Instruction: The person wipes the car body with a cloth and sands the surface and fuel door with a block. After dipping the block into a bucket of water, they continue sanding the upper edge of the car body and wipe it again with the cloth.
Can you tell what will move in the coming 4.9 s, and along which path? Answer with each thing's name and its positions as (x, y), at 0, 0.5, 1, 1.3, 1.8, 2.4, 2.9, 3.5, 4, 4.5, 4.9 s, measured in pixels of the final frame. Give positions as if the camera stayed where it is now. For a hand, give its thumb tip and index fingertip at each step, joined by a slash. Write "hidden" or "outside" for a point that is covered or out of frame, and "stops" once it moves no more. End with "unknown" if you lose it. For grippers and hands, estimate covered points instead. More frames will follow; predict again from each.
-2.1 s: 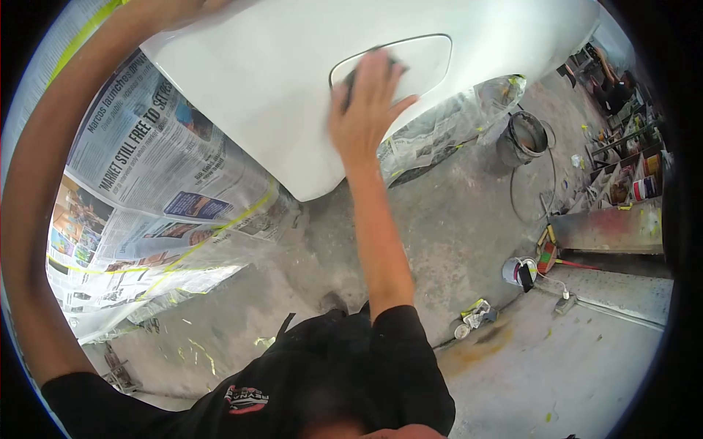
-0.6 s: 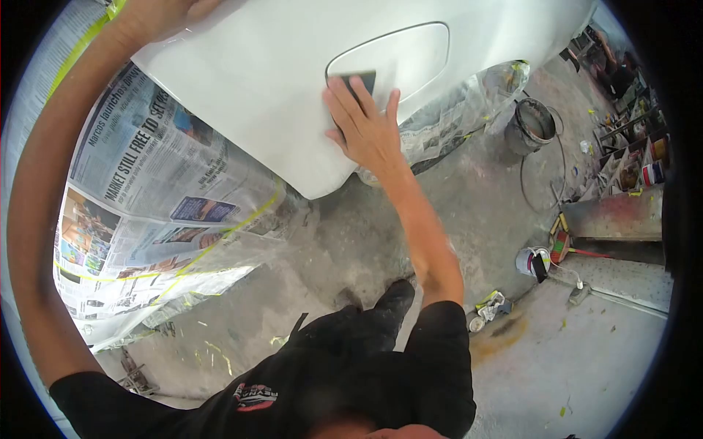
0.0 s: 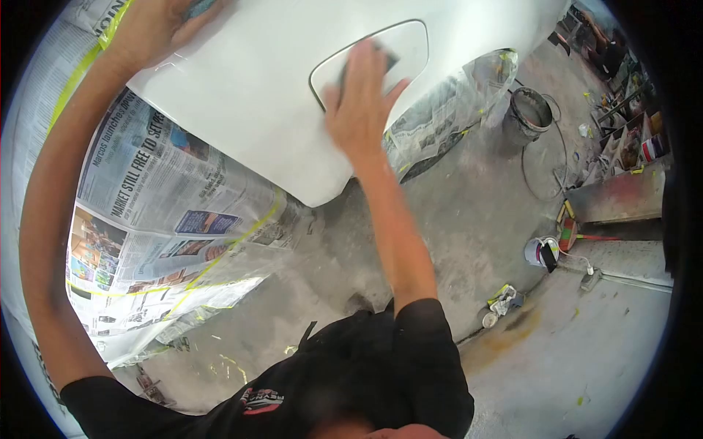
dark grey sandpaper block: (367, 69) (341, 102) (376, 70) (393, 59) (344, 96) (372, 79) (421, 60) (373, 114) (387, 109) (379, 80) (397, 61)
blue cloth: (200, 8) outside outside stops
right hand: (325, 86)/(358, 47) (302, 121)/(325, 80) (333, 87)/(365, 50) (352, 64)/(389, 35) (315, 138)/(319, 97) (336, 95)/(360, 59) (384, 54)/(424, 41) (334, 119)/(374, 99) (357, 108)/(392, 91) (329, 74)/(383, 56) (351, 52)/(399, 39)

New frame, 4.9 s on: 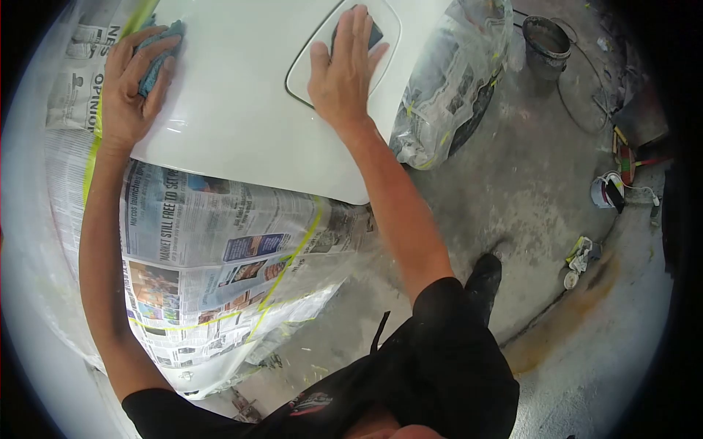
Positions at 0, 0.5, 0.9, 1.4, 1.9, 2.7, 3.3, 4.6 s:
dark grey sandpaper block: (358, 36) (359, 81) (345, 121) (331, 85) (352, 116) (396, 35) hidden hidden
blue cloth: (157, 55) (158, 55) (158, 57) (158, 57) (159, 55) (157, 56) (192, 41) hidden
left hand: (165, 60)/(173, 38) (163, 60)/(171, 37) (163, 60)/(173, 37) (165, 61)/(173, 38) (163, 59)/(171, 37) (166, 62)/(170, 37) (234, 45)/(237, 14) (445, 218)/(441, 222)
right hand: (310, 48)/(349, 14) (329, 100)/(345, 61) (313, 147)/(333, 107) (286, 131)/(317, 85) (319, 140)/(347, 103) (371, 56)/(391, 25) (530, 253)/(535, 238) unknown

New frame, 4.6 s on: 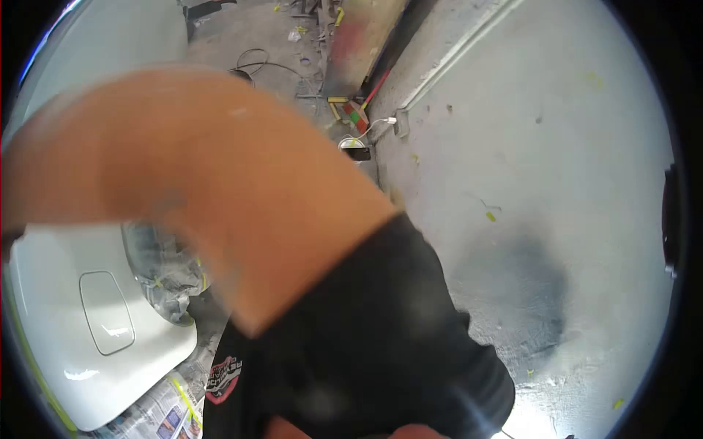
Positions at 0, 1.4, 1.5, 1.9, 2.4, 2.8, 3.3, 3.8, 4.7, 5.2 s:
dark grey sandpaper block: hidden (263, 22) (255, 24) (249, 36) (243, 37) (248, 45) (225, 85) (236, 120) (238, 85) (201, 15)
blue cloth: hidden (198, 49) (184, 35) outside outside (129, 3) (136, 23) hidden hidden (151, 14)
left hand: (232, 320)/(235, 322) (197, 42)/(200, 45) (184, 28)/(184, 30) outside outside (134, 9)/outside (138, 41)/(138, 33) (144, 55)/(143, 49) (142, 42)/(139, 40) (158, 16)/(159, 11)
right hand: (58, 207)/(63, 199) (277, 11)/(265, 18) (265, 13)/(255, 20) (256, 25)/(249, 30) (246, 30)/(242, 35) (247, 40)/(246, 44) (227, 78)/(228, 85) (242, 112)/(244, 112) (238, 81)/(238, 86) (203, 10)/(200, 15)

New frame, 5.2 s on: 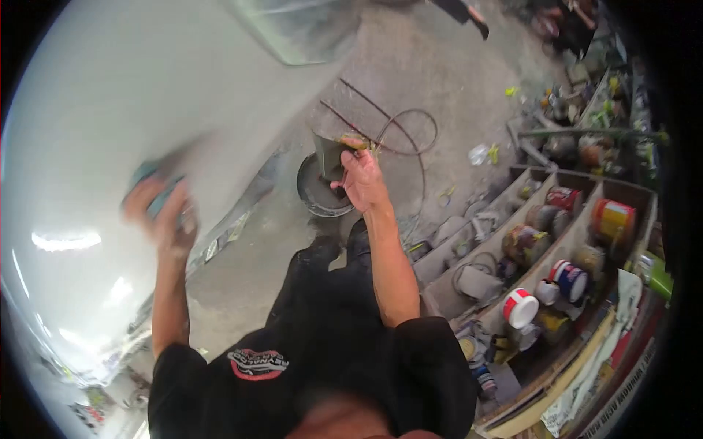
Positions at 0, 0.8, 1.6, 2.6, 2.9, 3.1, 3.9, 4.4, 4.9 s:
dark grey sandpaper block: (334, 157) (274, 140) (255, 176) hidden hidden hidden hidden hidden hidden
blue cloth: (157, 192) (263, 188) (184, 148) hidden hidden hidden hidden hidden hidden
left hand: (183, 193)/(184, 183) (266, 171)/(266, 139) (221, 160)/(229, 127) unknown
right hand: (346, 153)/(343, 140) (327, 186)/(333, 144) (259, 117)/(240, 99) unknown

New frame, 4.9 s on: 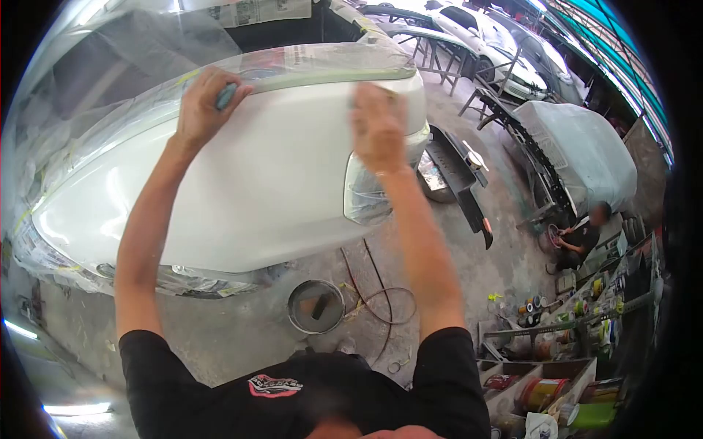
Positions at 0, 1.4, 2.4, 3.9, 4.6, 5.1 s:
dark grey sandpaper block: (376, 108) (353, 110) (320, 117) (426, 81) (418, 109) (416, 113)
blue cloth: (225, 95) (149, 121) stops
left hand: (246, 88)/(234, 81) (161, 108)/(150, 106) stops
right hand: (347, 115)/(356, 92) (333, 112)/(337, 91) (310, 126)/(323, 100) (425, 72)/(418, 67) (407, 101)/(417, 84) (392, 110)/(401, 92)

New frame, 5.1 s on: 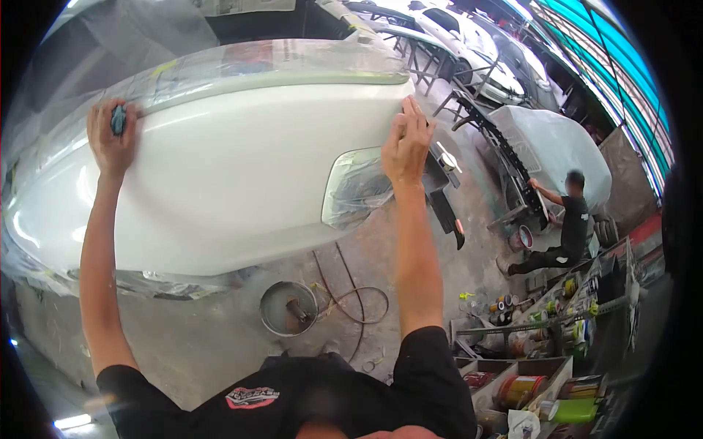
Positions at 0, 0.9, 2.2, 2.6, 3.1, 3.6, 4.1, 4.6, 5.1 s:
dark grey sandpaper block: (408, 122) (365, 114) (416, 102) (415, 91) (416, 118) (407, 110) (357, 117) (253, 123) (341, 130)
right hand: (383, 117)/(394, 98) (354, 108)/(354, 94) (414, 88)/(412, 83) (413, 83)/(409, 80) (385, 108)/(402, 92) (400, 94)/(402, 87) (319, 111)/(343, 90) (216, 152)/(235, 112) (303, 137)/(343, 111)

